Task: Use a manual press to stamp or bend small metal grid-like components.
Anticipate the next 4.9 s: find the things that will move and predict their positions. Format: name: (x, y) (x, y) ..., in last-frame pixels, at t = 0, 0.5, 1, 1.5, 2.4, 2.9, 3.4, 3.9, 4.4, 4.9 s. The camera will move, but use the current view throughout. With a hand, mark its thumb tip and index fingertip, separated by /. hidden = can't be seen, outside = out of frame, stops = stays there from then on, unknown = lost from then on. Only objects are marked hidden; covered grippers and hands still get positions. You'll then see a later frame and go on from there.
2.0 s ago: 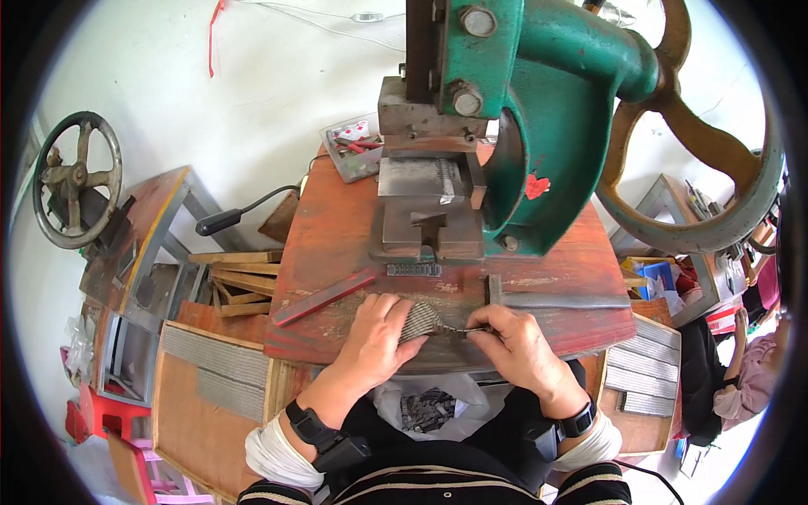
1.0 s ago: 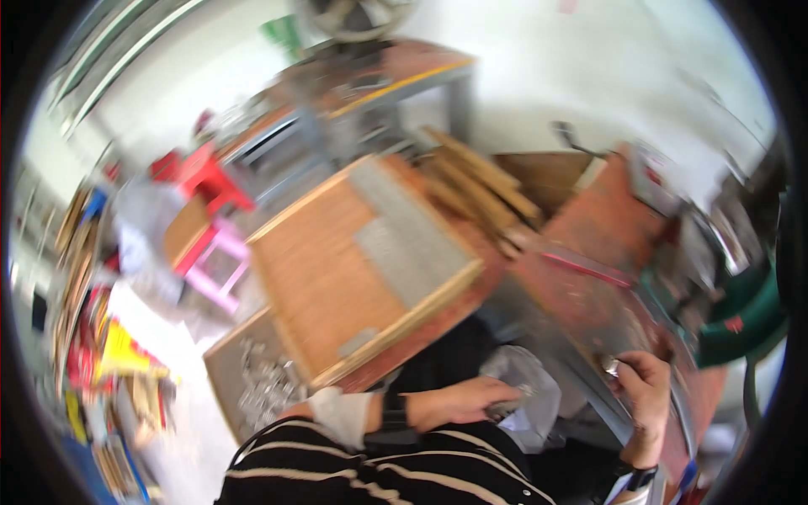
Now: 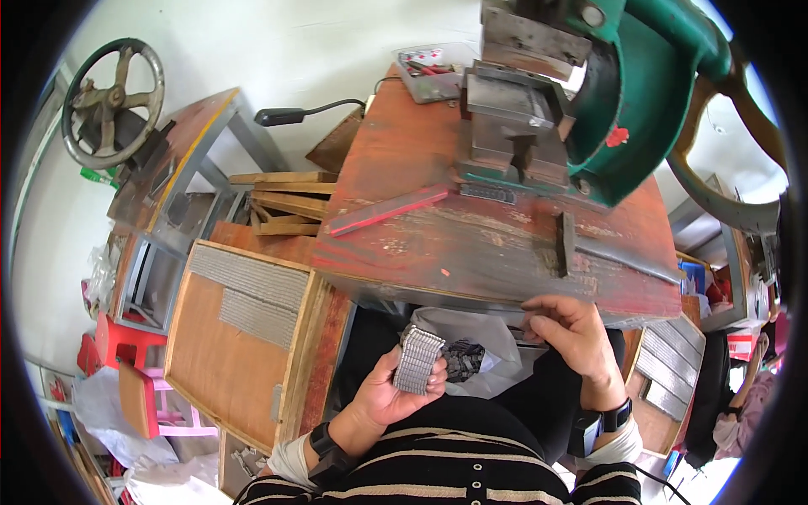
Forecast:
metal grid strip bundle: (418, 361) (453, 356) (442, 358) (464, 354) hidden hidden hidden hidden hidden hidden
small metal grid piece: (528, 327) (546, 322) (486, 357) (536, 349) (502, 340) (498, 346) (504, 347) (515, 350) hidden hidden
metal grid strip bundle: (232, 307) (232, 307) (232, 307) (232, 307) (235, 303) (231, 304) (230, 297) (319, 239) (481, 247) (510, 159)
left hand: (385, 346)/(434, 351) (438, 338)/(463, 349) (418, 340)/(463, 350) (460, 354)/(466, 354) (241, 312)/(233, 297) (238, 312)/(230, 295) (233, 312)/(226, 300) (324, 272)/(324, 235) (465, 279)/(472, 231) (490, 187)/(483, 124)
right hand: (533, 321)/(523, 307) (549, 323)/(540, 306) (492, 370)/(485, 347) (528, 361)/(523, 338) (504, 352)/(497, 337) (497, 357)/(489, 342) (499, 358)/(492, 342) (511, 364)/(502, 334) (494, 272)/(483, 220) (531, 200)/(536, 141)

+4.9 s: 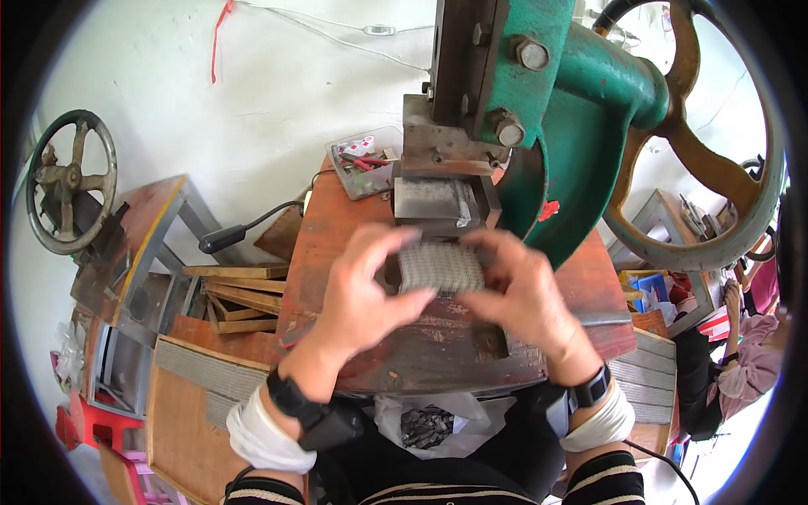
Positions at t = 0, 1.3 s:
metal grid strip bundle: (439, 269) (454, 179)
red flat bar: (297, 333) (450, 208)
left hand: (425, 295)/(412, 235) (427, 209)/(407, 188)
right hand: (466, 299)/(466, 240) (507, 209)/(509, 205)

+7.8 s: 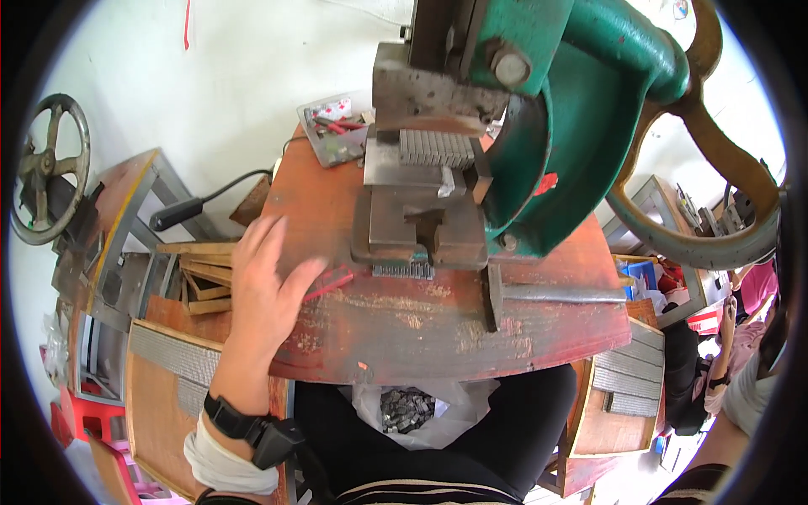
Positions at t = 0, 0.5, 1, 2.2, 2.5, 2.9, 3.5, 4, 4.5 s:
metal grid strip bundle: (436, 149) (431, 161) (353, 288) (419, 332) (425, 336) (422, 336) (416, 345) (420, 345) (427, 342)
metal hammer: (549, 293) (549, 293) (549, 293) (549, 293) (549, 293) (549, 293) (556, 288) (489, 332) (476, 331)
left hand: (320, 264)/(294, 220) (433, 174)/(409, 135) (372, 317)/(353, 274) (414, 363)/(406, 316) (426, 361)/(415, 317) (426, 361)/(415, 317) (422, 369)/(408, 326) (424, 366)/(408, 323) (429, 366)/(414, 323)

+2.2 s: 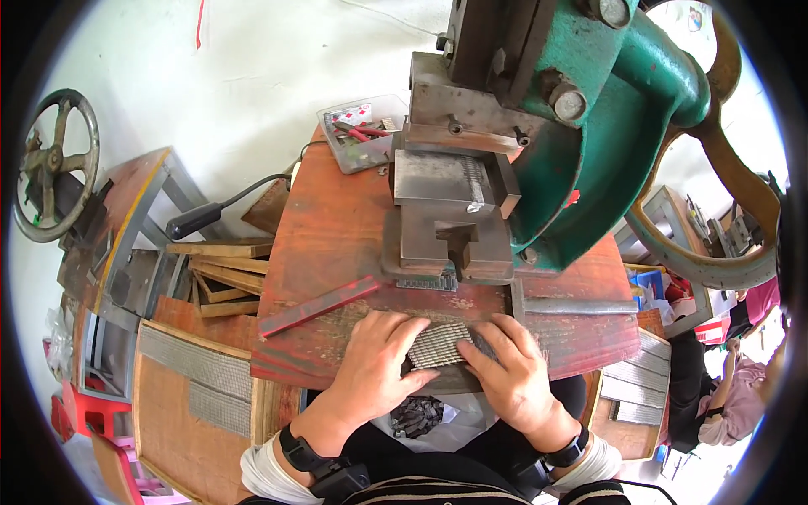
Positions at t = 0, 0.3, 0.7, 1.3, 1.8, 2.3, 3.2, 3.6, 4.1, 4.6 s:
metal grid strip bundle: (438, 345) (444, 349) (441, 349) (435, 357) (439, 357) (446, 354) (440, 353) (426, 355) (414, 355) (413, 354)
metal hammer: (571, 306) (571, 306) (571, 306) (572, 302) (509, 347) (498, 346) (552, 350) (566, 330) (562, 322) (562, 322)
left hand: (432, 374)/(426, 329) (443, 372)/(434, 329) (443, 372)/(434, 329) (439, 381)/(427, 338) (441, 377)/(428, 335) (447, 377)/(433, 335) (439, 381)/(425, 335) (420, 381)/(402, 334) (409, 379)/(396, 338) (410, 377)/(391, 318)
right hand: (477, 370)/(461, 341) (468, 362)/(460, 311) (475, 366)/(465, 322) (554, 316)/(549, 289) (491, 358)/(474, 321) (481, 362)/(470, 324) (518, 366)/(515, 327) (533, 335)/(530, 301) (424, 407)/(407, 364) (421, 402)/(408, 354)

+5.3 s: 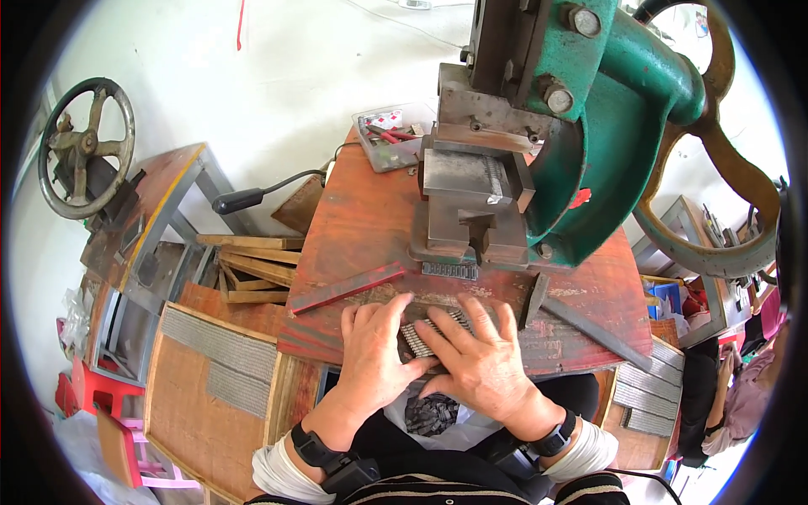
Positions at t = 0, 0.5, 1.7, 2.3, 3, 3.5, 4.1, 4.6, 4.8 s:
metal grid strip bundle: (432, 333) (449, 328) hidden hidden hidden hidden hidden hidden hidden
metal grid strip bundle: (220, 381) (220, 381) (220, 381) (215, 377) (213, 376) (256, 330) (446, 325) (490, 175) (486, 157)
left hand: (428, 359)/(408, 295) (450, 349)/(437, 308) (213, 382)/(199, 375) (227, 384)/(219, 368) (221, 386)/(213, 370) (268, 358)/(258, 319) (433, 346)/(431, 303) (471, 188)/(466, 151) (476, 176)/(461, 139)
right hand: (427, 392)/(423, 326) (462, 391)/(481, 316) (583, 319)/(585, 297) (599, 314)/(600, 294) (597, 313)/(597, 293) (574, 327)/(582, 302) (462, 343)/(456, 301) (510, 199)/(526, 160) (509, 180)/(524, 159)

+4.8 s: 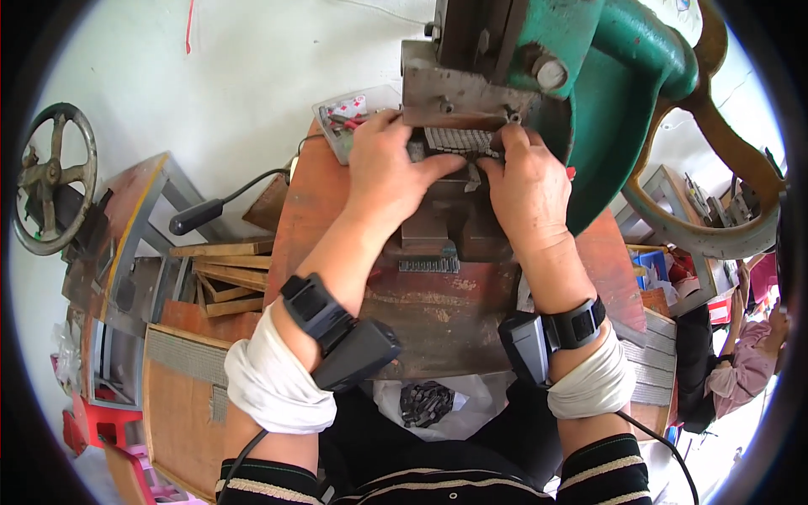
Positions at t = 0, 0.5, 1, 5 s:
red flat bar: (327, 282) (328, 275) (448, 169) (368, 295)
large spoked press flywheel: (707, 136) (707, 136) (707, 136) (706, 160)
left hand: (451, 163)/(431, 124) (302, 295)/(293, 274) (443, 180)/(396, 161) (358, 305)/(331, 289)
right hand: (486, 164)/(501, 141) (500, 161)/(508, 143) (551, 216)/(555, 192) (711, 268)/(735, 220)

